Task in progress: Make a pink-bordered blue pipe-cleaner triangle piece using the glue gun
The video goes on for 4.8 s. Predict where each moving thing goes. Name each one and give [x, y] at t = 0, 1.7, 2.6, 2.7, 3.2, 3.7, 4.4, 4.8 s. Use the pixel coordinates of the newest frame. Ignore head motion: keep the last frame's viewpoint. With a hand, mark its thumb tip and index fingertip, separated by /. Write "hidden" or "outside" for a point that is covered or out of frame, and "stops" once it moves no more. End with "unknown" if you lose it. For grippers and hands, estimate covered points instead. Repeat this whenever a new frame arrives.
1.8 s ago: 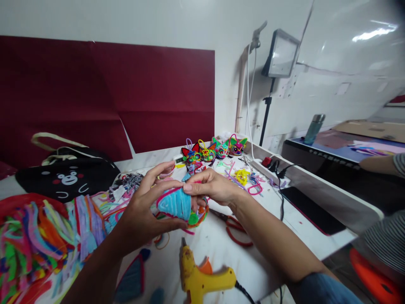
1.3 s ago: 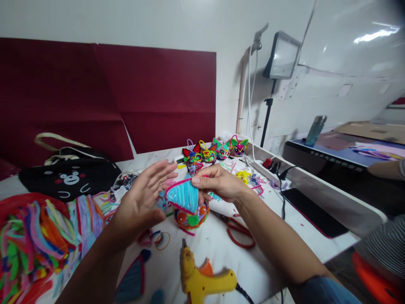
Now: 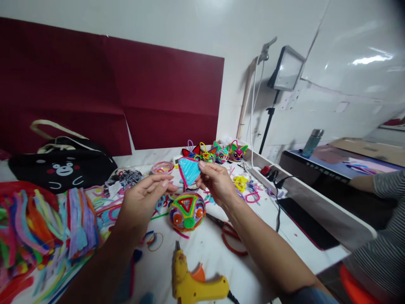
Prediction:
blue pipe-cleaner triangle with pink border: [189, 171] [200, 163] [191, 169] [192, 169] [185, 174] [179, 181] stops
left hand: [171, 180]/[171, 178] [105, 175]/[63, 149] [156, 186]/[157, 166] [165, 196]/[168, 172] [165, 179]/[169, 177] [162, 178]/[161, 173] [180, 191]/[178, 199] [167, 181]/[180, 188]
right hand: [199, 163]/[199, 176] [210, 159]/[211, 169] [203, 162]/[202, 176] [203, 161]/[203, 176] [198, 165]/[197, 179] [190, 171]/[191, 186] [187, 174]/[186, 189] [189, 173]/[186, 188]

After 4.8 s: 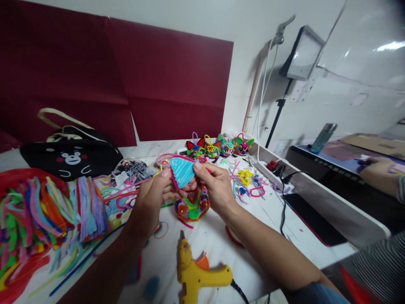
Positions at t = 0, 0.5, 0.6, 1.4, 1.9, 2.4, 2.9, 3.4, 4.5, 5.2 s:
blue pipe-cleaner triangle with pink border: [182, 171] [181, 170] [181, 170] [176, 170] [175, 169] [173, 176] [172, 178] [171, 178] [173, 205] [173, 192]
red-handled scissors: [230, 232] [230, 232] [230, 232] [230, 232] [230, 232] [230, 232] [230, 232] [230, 232] [230, 232] [230, 220]
left hand: [173, 172]/[185, 178] [187, 179]/[186, 184] [189, 180]/[188, 182] [186, 178]/[181, 180] [184, 178]/[180, 178] [165, 165]/[168, 164] [163, 166]/[163, 163] [160, 164]/[158, 163] [183, 190]/[180, 189] [179, 177]/[176, 177]
right hand: [195, 164]/[192, 179] [194, 166]/[191, 181] [194, 166]/[191, 181] [186, 173]/[187, 185] [185, 174]/[185, 179] [182, 177]/[185, 185] [181, 178]/[183, 186] [178, 182]/[185, 185] [177, 203]/[185, 203] [242, 229]/[235, 225]

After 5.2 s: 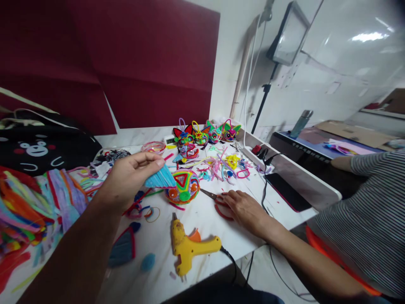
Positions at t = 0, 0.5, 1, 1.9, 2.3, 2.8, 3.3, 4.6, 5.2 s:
blue pipe-cleaner triangle with pink border: [161, 177] [162, 181] [169, 186] [184, 197] [187, 197] [186, 195] [183, 190] [188, 171] [189, 175]
red-handled scissors: [218, 200] [236, 206] [217, 199] [206, 202] [208, 201] [223, 194] [223, 207] stops
left hand: [167, 162]/[163, 163] [172, 165]/[168, 165] [173, 166]/[174, 170] [188, 178]/[187, 181] [192, 180]/[191, 182] [193, 175]/[190, 181] [189, 173]/[188, 175] [194, 176]/[187, 170] [192, 179]/[186, 172]
right hand: [229, 207]/[223, 204] [245, 219]/[242, 211] [211, 206]/[210, 196] [198, 204]/[201, 193] [200, 200]/[202, 193] [211, 193]/[215, 192] [227, 212]/[222, 208] [197, 169]/[197, 176] [200, 169]/[200, 174]

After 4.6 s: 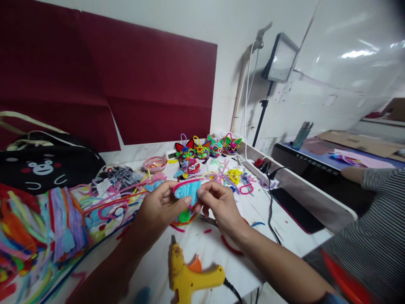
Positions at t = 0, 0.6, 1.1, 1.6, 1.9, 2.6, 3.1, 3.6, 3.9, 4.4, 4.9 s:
blue pipe-cleaner triangle with pink border: [188, 192] [189, 195] [190, 192] [187, 187] [181, 192] [181, 190] [179, 188] [178, 189] [179, 189] [173, 187] [182, 190]
red-handled scissors: [223, 230] [223, 230] [223, 230] [223, 230] [224, 230] [227, 231] [224, 229] [217, 228] [234, 222] stops
yellow hot glue gun: [189, 278] [189, 278] [189, 278] [189, 278] [189, 278] [189, 278] [189, 278] [189, 278] [186, 279] [204, 280] [197, 243]
left hand: [194, 197]/[187, 190] [192, 199]/[186, 192] [184, 186]/[178, 179] [185, 190]/[180, 197] [182, 188]/[178, 184] [181, 186]/[177, 187] [173, 183]/[174, 182] [173, 183]/[173, 183] [174, 183]/[173, 184] [169, 181]/[169, 179] [176, 186]/[177, 177]
right hand: [197, 189]/[198, 195] [200, 189]/[200, 194] [201, 189]/[201, 193] [193, 211]/[184, 203] [206, 221]/[199, 218] [228, 232]/[225, 234] [229, 254]/[221, 256] [224, 237]/[221, 239] [199, 299]/[185, 268] [221, 301]/[198, 269] [202, 263]/[194, 227]

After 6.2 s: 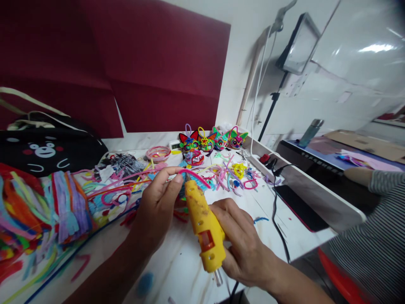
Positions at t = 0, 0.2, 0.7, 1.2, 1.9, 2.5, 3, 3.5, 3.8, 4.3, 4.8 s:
blue pipe-cleaner triangle with pink border: [190, 182] [190, 182] [189, 182] [190, 182] [186, 183] [184, 183] [184, 184] [183, 185] [186, 185] [179, 180] [190, 187]
yellow hot glue gun: [206, 225] [206, 225] [205, 224] [203, 226] [204, 228] [203, 229] [202, 230] [206, 233] [212, 246] [201, 269] [199, 271]
left hand: [184, 177]/[184, 168] [184, 176]/[183, 168] [184, 176]/[184, 168] [183, 175]/[183, 169] [182, 175]/[182, 171] [184, 176]/[183, 174] [186, 178]/[184, 175] [185, 177]/[183, 174] [184, 175]/[182, 171] [176, 167]/[174, 167] [188, 177]/[186, 174]
right hand: [213, 239]/[202, 215] [213, 241]/[201, 216] [212, 241]/[203, 215] [211, 242]/[201, 217] [212, 245]/[201, 221] [212, 246]/[201, 219] [212, 246]/[200, 220] [213, 250]/[202, 227] [221, 257]/[210, 230] [213, 287]/[199, 259] [203, 189]/[202, 176]

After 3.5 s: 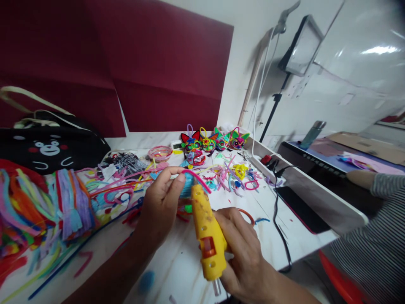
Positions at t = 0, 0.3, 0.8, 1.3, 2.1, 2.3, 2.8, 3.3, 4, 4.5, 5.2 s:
blue pipe-cleaner triangle with pink border: [186, 184] [188, 184] [182, 179] [193, 186] [195, 189] [196, 189] [190, 185] [193, 191] [196, 197] [197, 200] [190, 204]
yellow hot glue gun: [208, 232] [213, 245] [202, 268] [200, 270] stops
left hand: [188, 177]/[186, 173] [187, 175]/[184, 171] [179, 166]/[177, 167] [190, 176]/[189, 174] [193, 181]/[190, 180] [193, 180]/[191, 180] [187, 175]/[182, 175] [192, 177]/[190, 183] [198, 182]/[194, 188] [202, 186]/[195, 188] [194, 191]/[187, 192]
right hand: [214, 248]/[205, 225] [223, 256]/[212, 228] [214, 286]/[200, 258] [206, 188]/[205, 175] [197, 178]/[197, 182] [197, 177]/[198, 183] [194, 174]/[191, 181] [198, 181]/[198, 187] [200, 185]/[202, 192] [199, 188]/[204, 197] [193, 192]/[193, 199]

